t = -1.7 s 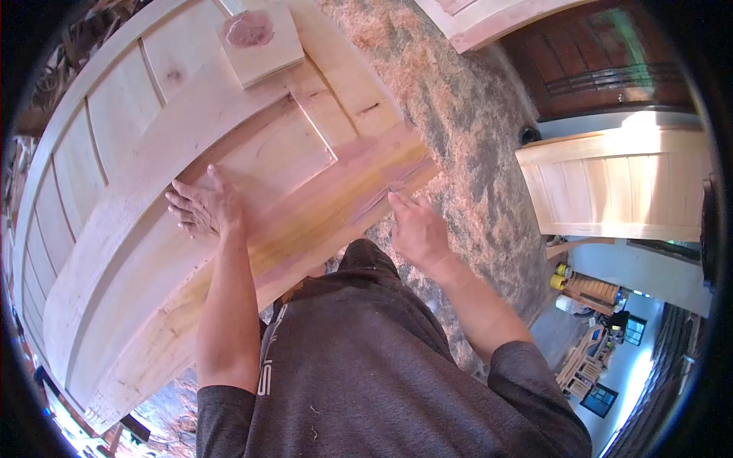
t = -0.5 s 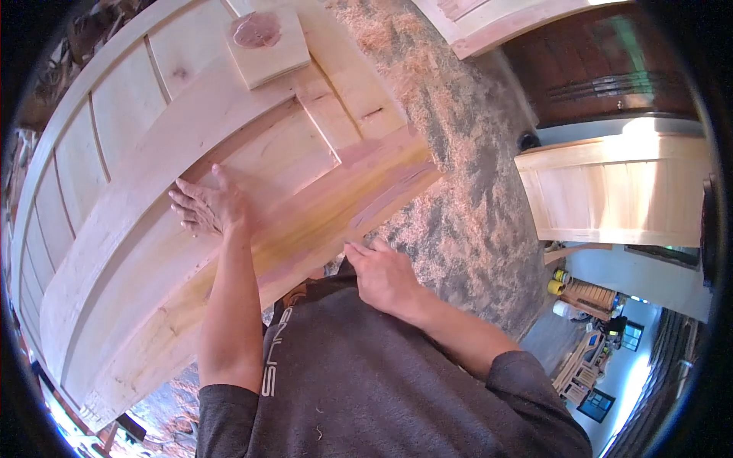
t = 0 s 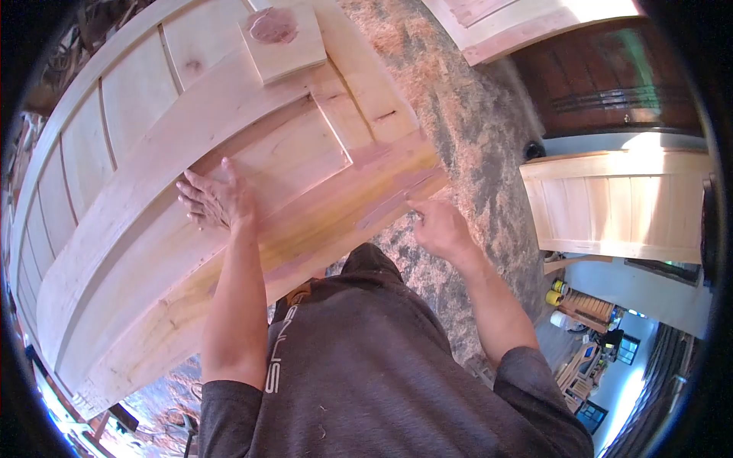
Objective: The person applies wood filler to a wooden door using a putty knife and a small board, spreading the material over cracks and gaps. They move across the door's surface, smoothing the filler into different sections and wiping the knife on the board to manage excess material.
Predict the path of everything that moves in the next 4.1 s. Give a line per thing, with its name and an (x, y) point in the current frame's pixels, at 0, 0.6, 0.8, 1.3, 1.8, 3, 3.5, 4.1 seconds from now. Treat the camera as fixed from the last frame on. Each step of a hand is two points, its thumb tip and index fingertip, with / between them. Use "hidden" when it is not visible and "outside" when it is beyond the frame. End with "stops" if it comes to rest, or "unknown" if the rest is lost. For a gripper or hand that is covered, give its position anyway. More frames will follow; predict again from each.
metal putty knife: (409, 200) (410, 231) (446, 211) (468, 164) (435, 165) (214, 272) (206, 302) (227, 275)
left hand: (227, 160)/(183, 174) (145, 266)/(146, 261) (147, 337)/(151, 337) (157, 338)/(153, 343) (167, 330)/(157, 338) (170, 326)/(160, 339) stops
right hand: (421, 221)/(411, 204) (421, 237)/(405, 213) (463, 209)/(456, 192) (485, 167)/(478, 155) (452, 164)/(435, 144) (243, 268)/(231, 280) (214, 286)/(212, 300) (252, 267)/(241, 284)

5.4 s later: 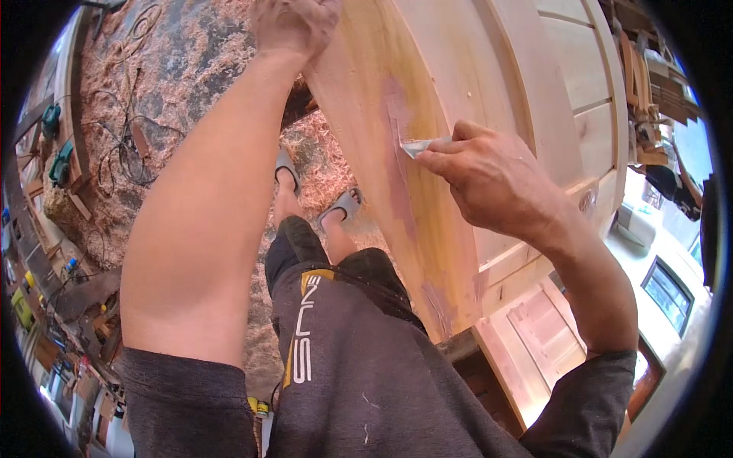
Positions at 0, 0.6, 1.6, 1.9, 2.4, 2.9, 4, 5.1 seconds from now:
metal putty knife: (425, 145) (451, 190) (443, 96) (427, 105) (432, 113) (420, 84) (468, 366) (600, 235)
small wooden board with filler: (586, 203) (586, 203) (586, 203) (586, 203) (586, 203) (586, 203) (586, 203) (580, 221)
right hand: (455, 172)/(438, 166) (462, 232)/(438, 210) (444, 140)/(431, 119) (462, 134)/(441, 118) (457, 148)/(436, 122) (455, 117)/(442, 112) (473, 371)/(478, 364) (604, 243)/(599, 232)

